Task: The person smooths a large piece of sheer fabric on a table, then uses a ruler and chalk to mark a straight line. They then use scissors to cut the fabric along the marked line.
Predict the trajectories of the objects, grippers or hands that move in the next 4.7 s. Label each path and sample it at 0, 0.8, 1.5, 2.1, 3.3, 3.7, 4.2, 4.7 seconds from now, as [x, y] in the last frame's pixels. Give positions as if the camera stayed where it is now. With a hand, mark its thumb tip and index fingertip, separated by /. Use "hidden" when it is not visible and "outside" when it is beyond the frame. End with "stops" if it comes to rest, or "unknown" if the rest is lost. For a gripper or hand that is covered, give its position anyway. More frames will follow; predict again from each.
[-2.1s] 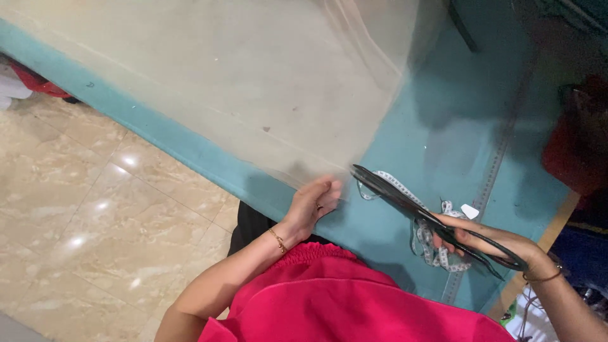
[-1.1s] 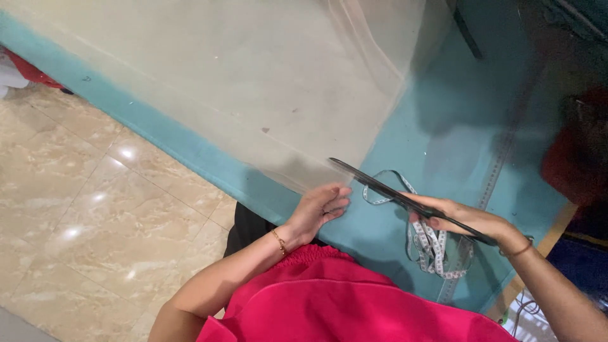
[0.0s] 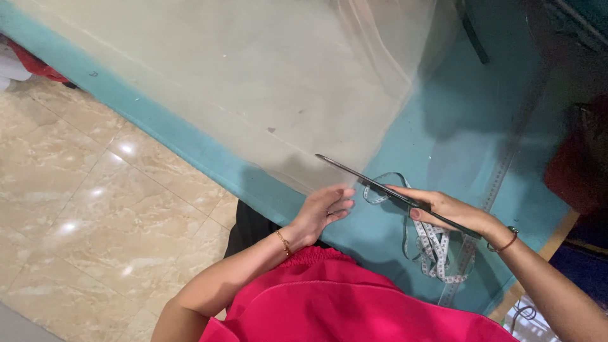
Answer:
large black tailor's scissors: [391, 193] [371, 183] [345, 170] [324, 161] [314, 148] [313, 148] [311, 153] [311, 156]
left hand: [337, 192]/[346, 187] [340, 194]/[348, 190] [344, 194]/[354, 193] [345, 196]/[354, 193] [370, 201]/[380, 201] [349, 223]/[342, 222] [283, 181]/[270, 159] [293, 189]/[278, 163]
right hand: [405, 215]/[389, 187] [380, 199]/[370, 180] [352, 186]/[345, 176] [328, 171]/[328, 169] [316, 157]/[334, 165] [318, 157]/[335, 167] [317, 163]/[332, 172] [315, 167]/[322, 172]

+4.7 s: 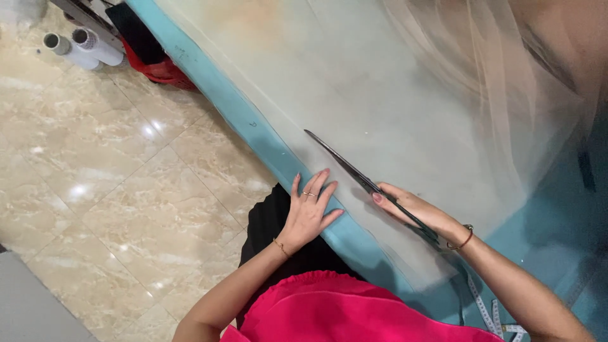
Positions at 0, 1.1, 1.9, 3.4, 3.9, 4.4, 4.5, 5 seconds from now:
large black tailor's scissors: [369, 185] [343, 164] [314, 144] [283, 133] [273, 119] [260, 107] [251, 99] [242, 85]
left hand: [340, 212]/[334, 184] [343, 231]/[344, 202] [340, 231]/[343, 205] [242, 135]/[241, 124] [204, 86]/[192, 63] [181, 70]/[167, 48] [176, 63]/[161, 42] [159, 46]/[143, 23]
right hand: [372, 197]/[374, 203] [348, 176]/[355, 188] [318, 152]/[335, 170] [287, 141]/[300, 159] [275, 128]/[291, 146] [258, 114]/[271, 130] [250, 106]/[264, 123] [238, 90]/[255, 111]

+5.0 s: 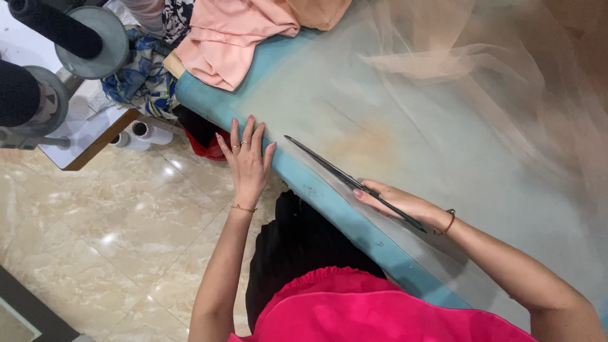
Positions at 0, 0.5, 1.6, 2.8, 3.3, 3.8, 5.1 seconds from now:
large black tailor's scissors: [352, 182] [343, 169] [306, 149] [520, 264] outside outside hidden
narrow strip of sheer peach fabric: [404, 239] [404, 239] [404, 239] [367, 216] [391, 229] [389, 223] [370, 185]
left hand: [274, 145]/[262, 126] [271, 142]/[257, 122] [268, 140]/[244, 116] [370, 227]/[380, 211] [404, 237]/[416, 226] [419, 236]/[425, 233] [348, 197]/[358, 186]
right hand: [355, 192]/[360, 201] [341, 178]/[345, 186] [307, 163]/[314, 166] [461, 266]/[475, 262] outside outside [381, 210]/[398, 188]

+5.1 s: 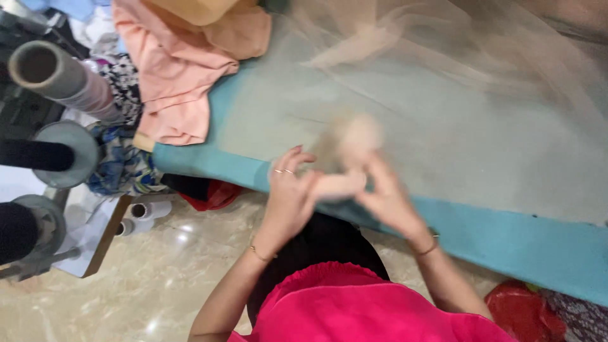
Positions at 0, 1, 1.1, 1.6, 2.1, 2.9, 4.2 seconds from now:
large sheer peach fabric: [427, 105] [427, 105] [427, 105] [427, 105] [431, 108] [484, 117] [439, 120]
narrow strip of sheer peach fabric: [348, 166] [208, 182] [190, 173] hidden hidden hidden hidden
left hand: [315, 187]/[319, 173] [203, 179]/[208, 169] [196, 166]/[193, 160] [304, 229]/[308, 218] [347, 173]/[358, 161] [327, 169]/[330, 162] [566, 238]/[573, 210]
right hand: [353, 185]/[357, 158] [344, 185]/[339, 172] [346, 187]/[343, 174] [431, 194]/[443, 181] [576, 224]/[568, 221] outside [531, 219]/[545, 227]

